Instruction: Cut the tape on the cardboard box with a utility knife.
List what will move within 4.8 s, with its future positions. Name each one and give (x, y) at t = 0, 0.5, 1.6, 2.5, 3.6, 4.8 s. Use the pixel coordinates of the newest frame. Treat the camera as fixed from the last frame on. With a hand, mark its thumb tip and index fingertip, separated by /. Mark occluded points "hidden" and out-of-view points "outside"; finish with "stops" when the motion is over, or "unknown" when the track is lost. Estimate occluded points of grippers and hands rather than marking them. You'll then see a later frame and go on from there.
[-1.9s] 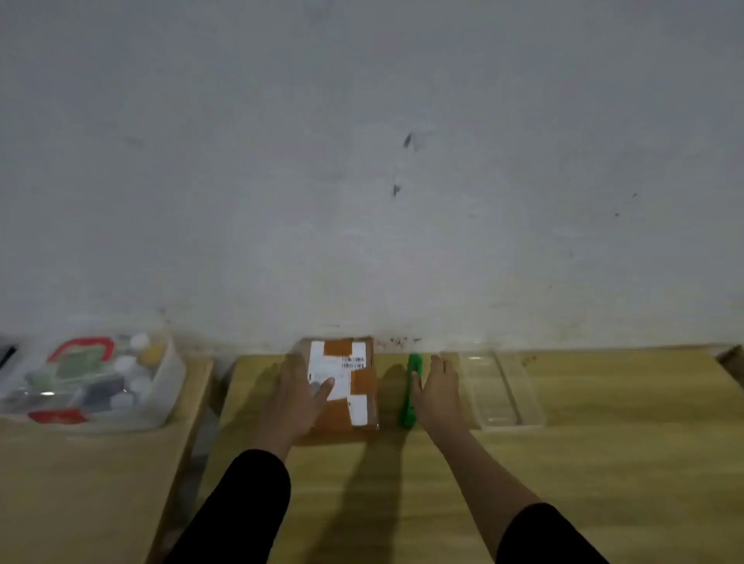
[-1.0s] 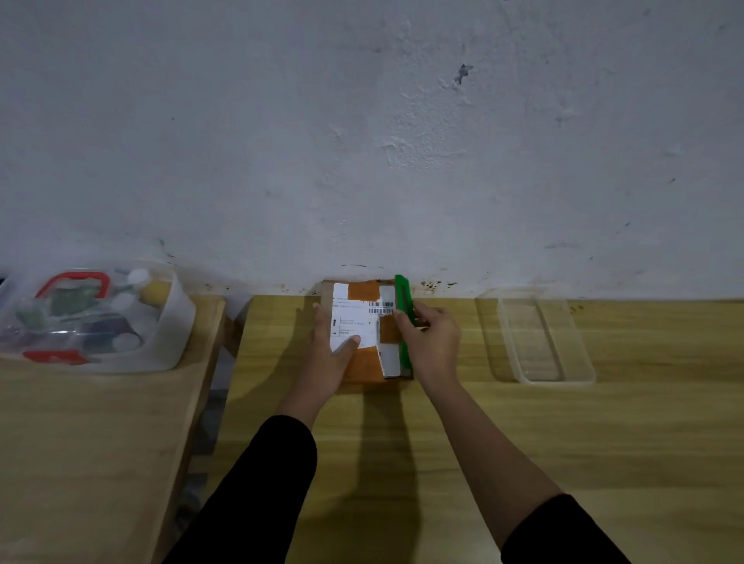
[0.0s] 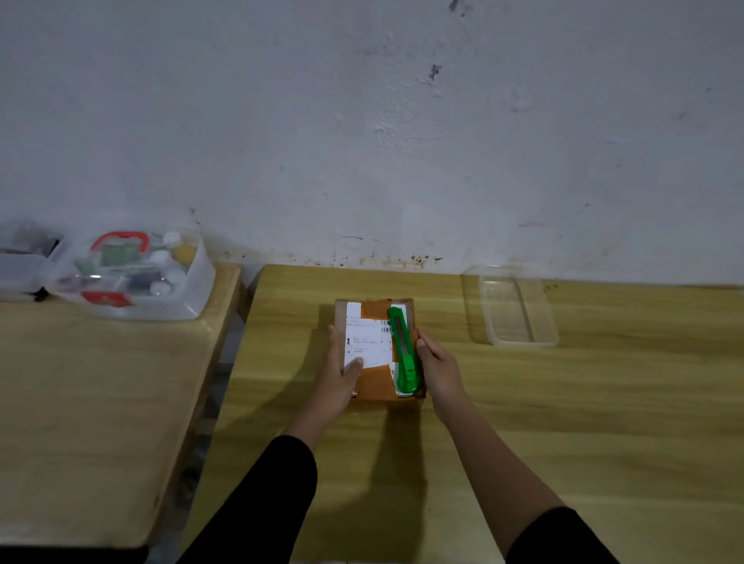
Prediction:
cardboard box with label and brown tape: (377, 349) (406, 432) (381, 391) (384, 392) (392, 400) (414, 405)
green utility knife: (402, 349) (434, 426) (446, 368) (444, 366) (486, 398) (479, 420)
left hand: (361, 355)/(329, 322) (402, 455)/(355, 412) (343, 375)/(316, 348) (342, 380)/(318, 356) (379, 385)/(363, 343) (400, 405)/(365, 372)
right hand: (419, 342)/(414, 330) (419, 444)/(434, 417) (458, 387)/(451, 364) (461, 386)/(452, 371) (507, 425)/(484, 404) (502, 449)/(496, 445)

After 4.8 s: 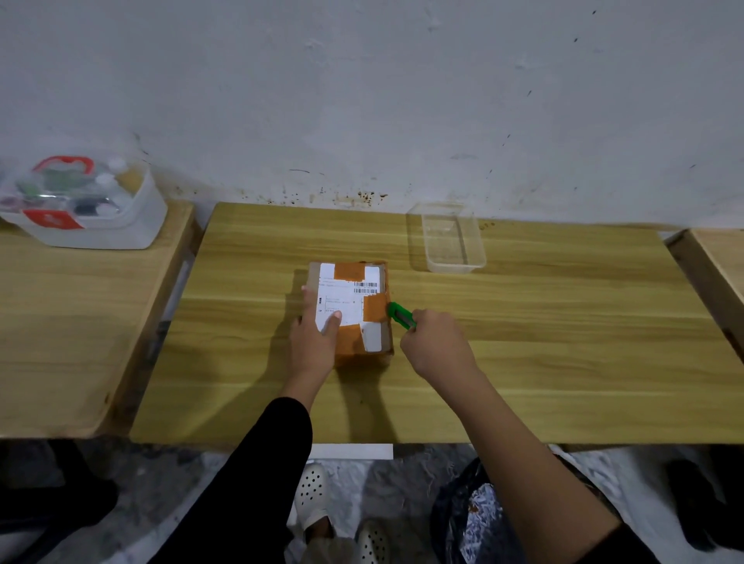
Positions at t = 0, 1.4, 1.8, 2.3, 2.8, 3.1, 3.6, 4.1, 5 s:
cardboard box with label and brown tape: (349, 310) (354, 300) (364, 310) (360, 306) (361, 306) (362, 306) (362, 305) (363, 307) (360, 312)
green utility knife: (402, 316) (420, 296) (428, 304) (420, 295) (425, 306) (424, 303) (419, 294) (422, 310) (444, 316)
left hand: (334, 309)/(304, 283) (338, 293)/(300, 267) (349, 310)/(309, 286) (343, 307)/(305, 284) (343, 306)/(305, 285) (343, 307)/(304, 285) (342, 306)/(303, 285) (341, 306)/(301, 287) (343, 316)/(304, 287)
right hand: (415, 330)/(413, 332) (430, 310)/(421, 289) (437, 316)/(430, 308) (432, 315)/(430, 304) (425, 315)/(429, 289) (427, 311)/(426, 287) (431, 304)/(423, 287) (437, 319)/(425, 311) (443, 325)/(450, 305)

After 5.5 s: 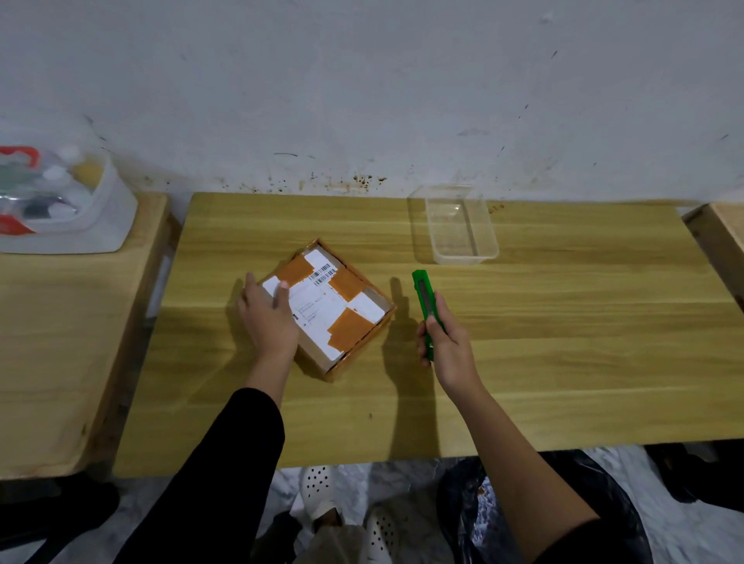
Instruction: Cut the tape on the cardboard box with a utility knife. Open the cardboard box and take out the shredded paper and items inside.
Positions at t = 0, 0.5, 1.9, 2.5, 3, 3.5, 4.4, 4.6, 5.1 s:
cardboard box with label and brown tape: (325, 307) (310, 276) (303, 288) (351, 342) (348, 343) (348, 341) (349, 317) (350, 319) (356, 316)
green utility knife: (427, 307) (394, 229) (389, 208) stops
left hand: (280, 280)/(243, 271) (276, 232)/(254, 215) (268, 328)/(233, 307) (291, 350)/(282, 330) (282, 351)/(277, 330) (286, 347)/(281, 327) (305, 254)/(271, 212) (312, 265)/(286, 223) (332, 268)/(312, 229)
right hand: (429, 319)/(437, 289) (391, 243)/(401, 220) (349, 248)/(342, 233) (399, 375)/(408, 356) (384, 378)/(380, 374) (389, 371)/(386, 372) (375, 210)/(372, 194) (374, 248)/(381, 207) (386, 275)/(397, 243)

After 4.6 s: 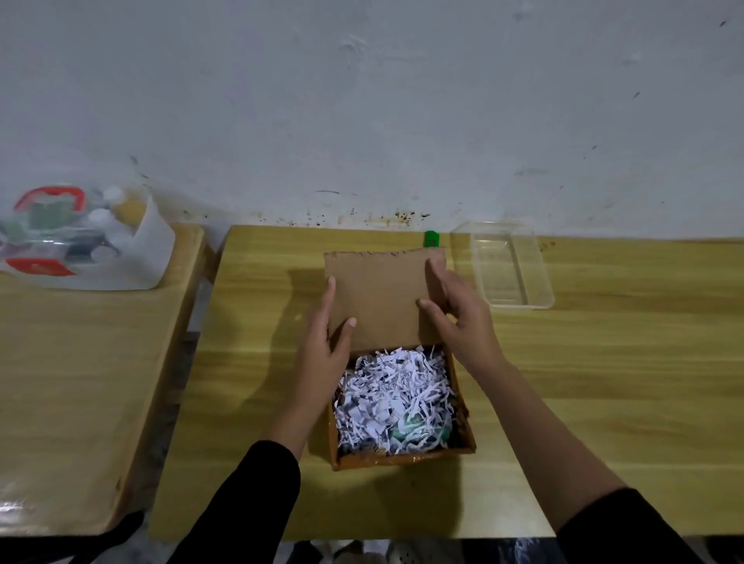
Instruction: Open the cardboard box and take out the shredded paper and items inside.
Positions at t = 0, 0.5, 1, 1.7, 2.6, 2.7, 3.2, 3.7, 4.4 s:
white shredded paper: (394, 399) (394, 399) (409, 397) (395, 394) (397, 399) (398, 397) (404, 387) (557, 372) (577, 415)
mint green tubes taped to cardboard: (414, 430) (414, 430) (414, 430) (403, 421) (399, 427) (398, 427) (403, 421) (564, 407) (580, 440)
left hand: (356, 319)/(331, 274) (377, 322)/(356, 278) (408, 400)/(395, 337) (389, 428)/(391, 354) (383, 424)/(389, 370) (378, 416)/(387, 366) (384, 407)/(396, 347) (547, 408)/(563, 324) (560, 419)/(550, 358)
right hand: (422, 301)/(432, 257) (433, 330)/(445, 293) (417, 415)/(428, 349) (408, 426)/(398, 348) (400, 434)/(396, 362) (399, 429)/(400, 358) (398, 431)/(412, 341) (553, 418)/(577, 321) (593, 453)/(608, 386)

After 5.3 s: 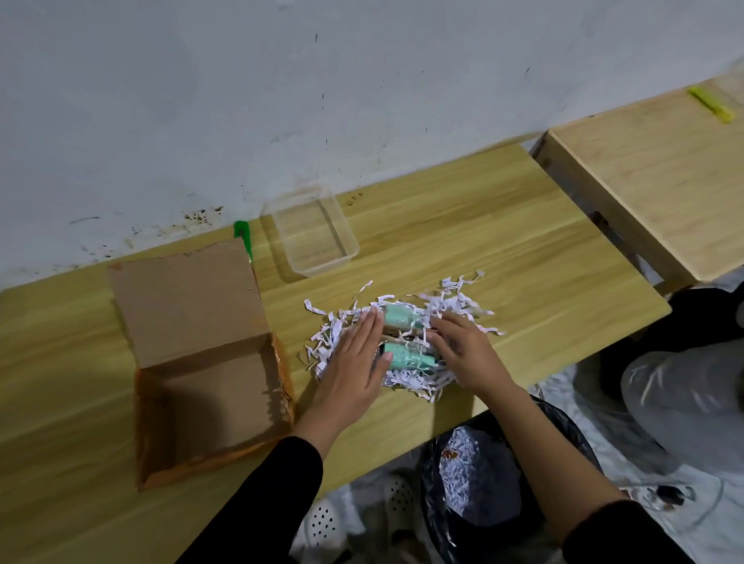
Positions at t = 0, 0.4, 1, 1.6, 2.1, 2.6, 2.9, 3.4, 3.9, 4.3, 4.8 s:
mint green tubes taped to cardboard: (406, 356) (406, 356) (401, 351) (408, 303) (379, 234) (391, 231) stops
mint green tubes taped to cardboard: (402, 317) (402, 317) (402, 317) (402, 317) (402, 317) (397, 310) (399, 308) (394, 255) (383, 249) (397, 257) (397, 257)
left hand: (391, 349)/(381, 309) (359, 342)/(343, 317) (357, 348)/(342, 323) (357, 347)/(342, 320) (357, 345)/(340, 317) (359, 344)/(344, 317) (359, 344)/(344, 318) (361, 346)/(343, 321) stops
right hand: (429, 333)/(424, 321) (467, 319)/(457, 304) (391, 368)/(393, 332) (399, 316)/(402, 286) (375, 240)/(384, 229) (383, 333)/(386, 300) (385, 325)/(389, 297) (381, 268)/(388, 244) (372, 263)/(385, 231) (417, 290)/(413, 277) (440, 262)/(436, 255)

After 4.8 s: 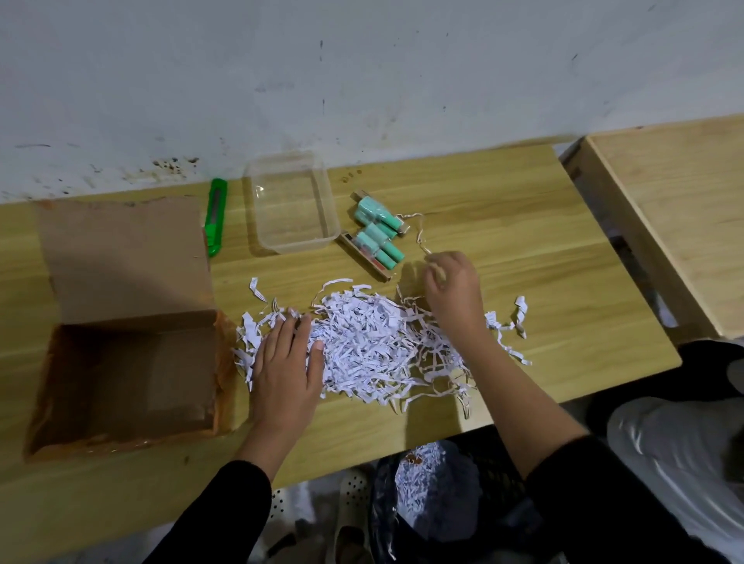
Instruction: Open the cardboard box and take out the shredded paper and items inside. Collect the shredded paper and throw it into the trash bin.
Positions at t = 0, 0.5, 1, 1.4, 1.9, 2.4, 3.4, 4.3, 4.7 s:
white shredded paper: (367, 345) (367, 345) (367, 345) (367, 345) (374, 337) (359, 329) (393, 368) (501, 513) (436, 489)
left hand: (318, 343)/(307, 318) (328, 348)/(318, 319) (317, 341)/(306, 316) (320, 343)/(307, 312) (320, 341)/(299, 303) (345, 350)/(341, 300) (373, 386)/(379, 359) outside/(574, 529) (575, 504)/(570, 462)
right hand: (427, 265)/(425, 256) (452, 256)/(449, 255) (440, 314)/(437, 309) (424, 342)/(425, 323) (441, 330)/(465, 302) (348, 366)/(366, 294) (404, 404)/(408, 357) outside/(597, 558) (580, 514)/(597, 465)

